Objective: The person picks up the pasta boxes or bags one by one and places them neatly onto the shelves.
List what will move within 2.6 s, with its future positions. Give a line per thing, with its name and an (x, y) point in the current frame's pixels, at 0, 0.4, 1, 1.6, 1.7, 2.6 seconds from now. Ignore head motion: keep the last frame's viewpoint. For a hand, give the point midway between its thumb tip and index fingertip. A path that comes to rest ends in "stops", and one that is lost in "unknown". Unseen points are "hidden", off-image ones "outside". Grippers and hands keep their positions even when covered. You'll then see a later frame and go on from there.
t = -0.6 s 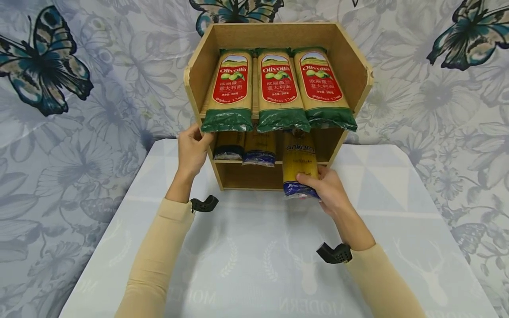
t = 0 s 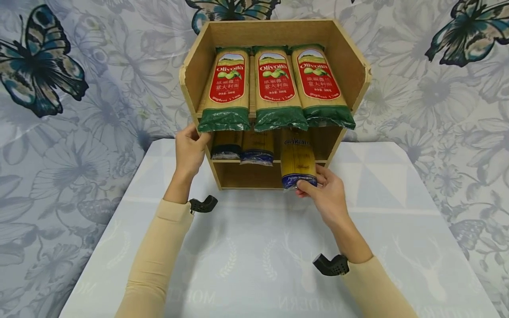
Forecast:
yellow spaghetti bag with blue end: (298, 156) (294, 152) (294, 153) (294, 148) (293, 146) (298, 143)
right hand: (305, 173) (303, 166) (294, 189) (288, 177) (288, 174) (291, 169)

